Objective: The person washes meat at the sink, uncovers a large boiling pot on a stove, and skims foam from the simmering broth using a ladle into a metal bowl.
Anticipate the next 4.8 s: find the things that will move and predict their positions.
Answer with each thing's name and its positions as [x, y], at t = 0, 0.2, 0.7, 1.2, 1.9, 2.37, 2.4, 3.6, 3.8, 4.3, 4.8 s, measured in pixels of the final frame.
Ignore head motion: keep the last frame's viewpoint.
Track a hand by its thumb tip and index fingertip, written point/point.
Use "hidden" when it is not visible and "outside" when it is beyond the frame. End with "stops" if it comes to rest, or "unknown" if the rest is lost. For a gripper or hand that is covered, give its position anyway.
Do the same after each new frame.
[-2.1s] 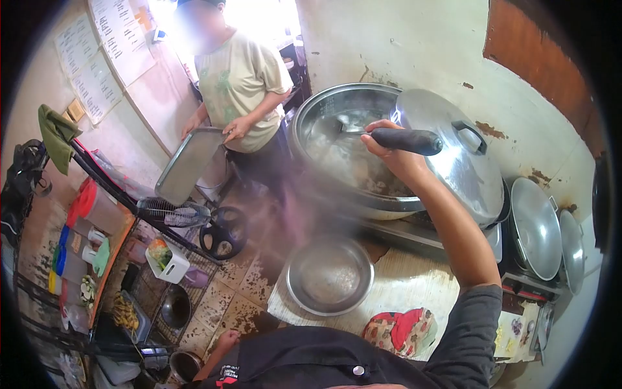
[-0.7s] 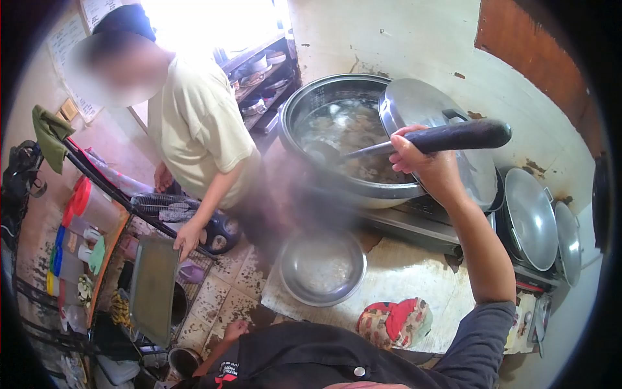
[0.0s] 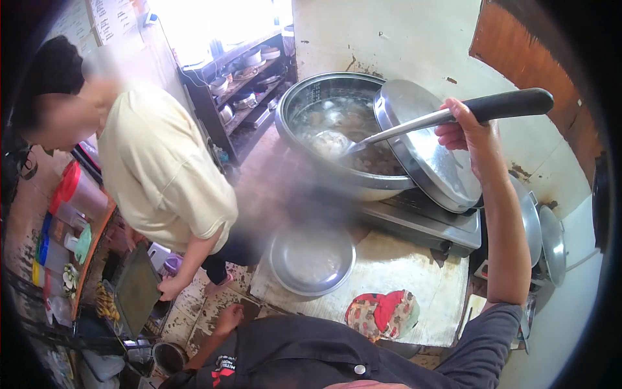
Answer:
long metal ladle with black handle: [428, 122] [438, 116] [443, 179] [390, 280] [381, 307] [433, 236] [434, 223] [347, 119] [339, 120] [350, 131] [387, 143]
left hand: [241, 310]/[242, 308] [243, 294]/[246, 292] [247, 267]/[249, 260] [259, 261]/[262, 252] [257, 256]/[259, 251] [256, 258]/[255, 255] [257, 258]/[256, 254] [269, 250]/[268, 253] stops
right hand: [452, 98]/[444, 111] [472, 88]/[462, 103] [532, 148]/[511, 155] [425, 283]/[422, 275] [392, 337]/[400, 325] [514, 297]/[507, 273] [515, 286]/[509, 261] [353, 132]/[359, 121] [344, 135]/[350, 124] [368, 138]/[374, 134] [432, 124]/[430, 133]

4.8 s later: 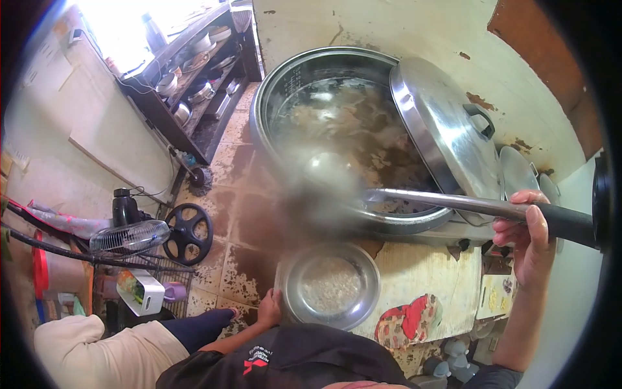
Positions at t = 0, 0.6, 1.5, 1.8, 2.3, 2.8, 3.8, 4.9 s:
long metal ladle with black handle: [457, 202] [466, 206] [459, 225] [448, 223] [462, 200] [516, 221] [423, 335] [429, 382]
left hand: [278, 290]/[275, 289] [279, 290]/[275, 289] [278, 290]/[275, 289] [279, 290]/[276, 288] [278, 291]/[274, 289] [273, 290]/[271, 285] [246, 316]/[263, 303] [441, 262]/[479, 214]
right hand: [533, 203]/[516, 197] [509, 227]/[504, 215] [512, 244]/[506, 228] [496, 238]/[489, 220] [523, 197]/[507, 191] [590, 227]/[568, 213] [436, 345]/[438, 334] outside/[436, 387]

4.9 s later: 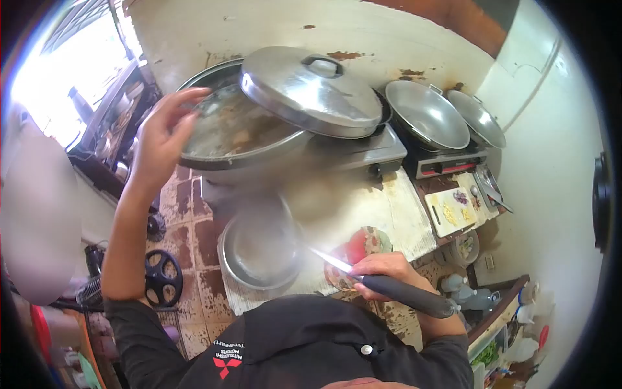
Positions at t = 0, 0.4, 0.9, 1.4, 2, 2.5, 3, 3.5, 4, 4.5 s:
long metal ladle with black handle: [345, 267] [370, 246] [398, 232] [400, 223] [411, 215] [409, 217] [406, 216] [379, 157] [321, 67] [276, 92]
large steel pot lid with black handle: [311, 91] [320, 98] [306, 96] [388, 91] [380, 115] [382, 114] stops
left hand: [190, 115]/[202, 91] [343, 57]/[347, 50] [328, 63]/[331, 60] [407, 63]/[405, 56] [393, 88]/[394, 83] [391, 86]/[392, 84] [421, 39]/[421, 31] unknown
right hand: [361, 285]/[357, 271] [388, 258]/[383, 247] [409, 236]/[400, 231] [412, 228]/[403, 224] [420, 220]/[412, 215] [417, 222]/[410, 216] [419, 215]/[413, 211] unknown

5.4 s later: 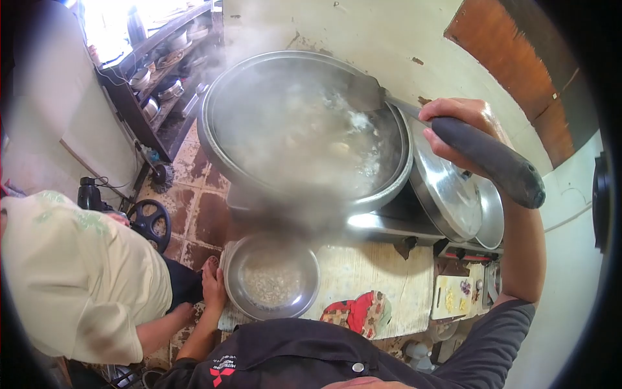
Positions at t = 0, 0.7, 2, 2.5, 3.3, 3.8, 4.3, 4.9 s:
long metal ladle with black handle: [423, 115] [431, 124] [444, 145] [421, 159] [375, 144] [355, 115] [336, 91] [323, 73]
right hand: [435, 135]/[437, 125] [443, 127]/[440, 122] [487, 120]/[477, 124] [476, 136]/[465, 138] [422, 125]/[409, 127] [383, 99]/[372, 103] [355, 74]/[349, 80] [337, 55]/[336, 63]

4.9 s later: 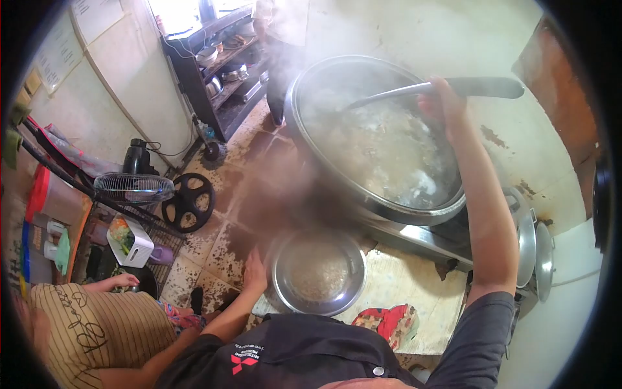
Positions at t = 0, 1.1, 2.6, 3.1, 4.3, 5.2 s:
long metal ladle with black handle: [418, 88] [517, 184] [394, 351] [497, 303] [419, 82] [424, 124]
left hand: [266, 259]/[256, 245] [253, 261]/[243, 251] [238, 290]/[230, 279] [252, 281]/[244, 273] stops
right hand: [434, 76]/[428, 82] [557, 177]/[539, 174] [408, 365]/[404, 363] [545, 315]/[539, 299] [429, 71]/[430, 77] [436, 116]/[430, 116]

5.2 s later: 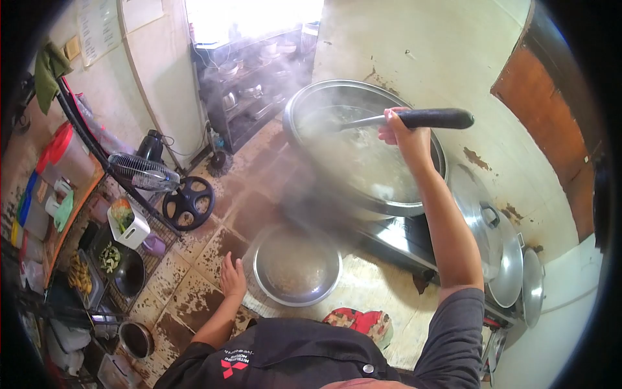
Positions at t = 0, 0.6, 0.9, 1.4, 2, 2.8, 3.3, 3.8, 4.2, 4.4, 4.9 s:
long metal ladle with black handle: [381, 120] [417, 173] [442, 174] [490, 193] [397, 300] [454, 259] [451, 148] [406, 108] [380, 110] [380, 118] [394, 146]
right hand: [388, 112]/[388, 115] [437, 165]/[429, 164] [478, 166]/[465, 168] [553, 192]/[532, 188] [427, 309]/[424, 299] [522, 276]/[512, 267] [459, 148]/[458, 147] [413, 104]/[413, 108] [383, 104]/[384, 107] [387, 111]/[387, 114] [410, 142]/[407, 142]

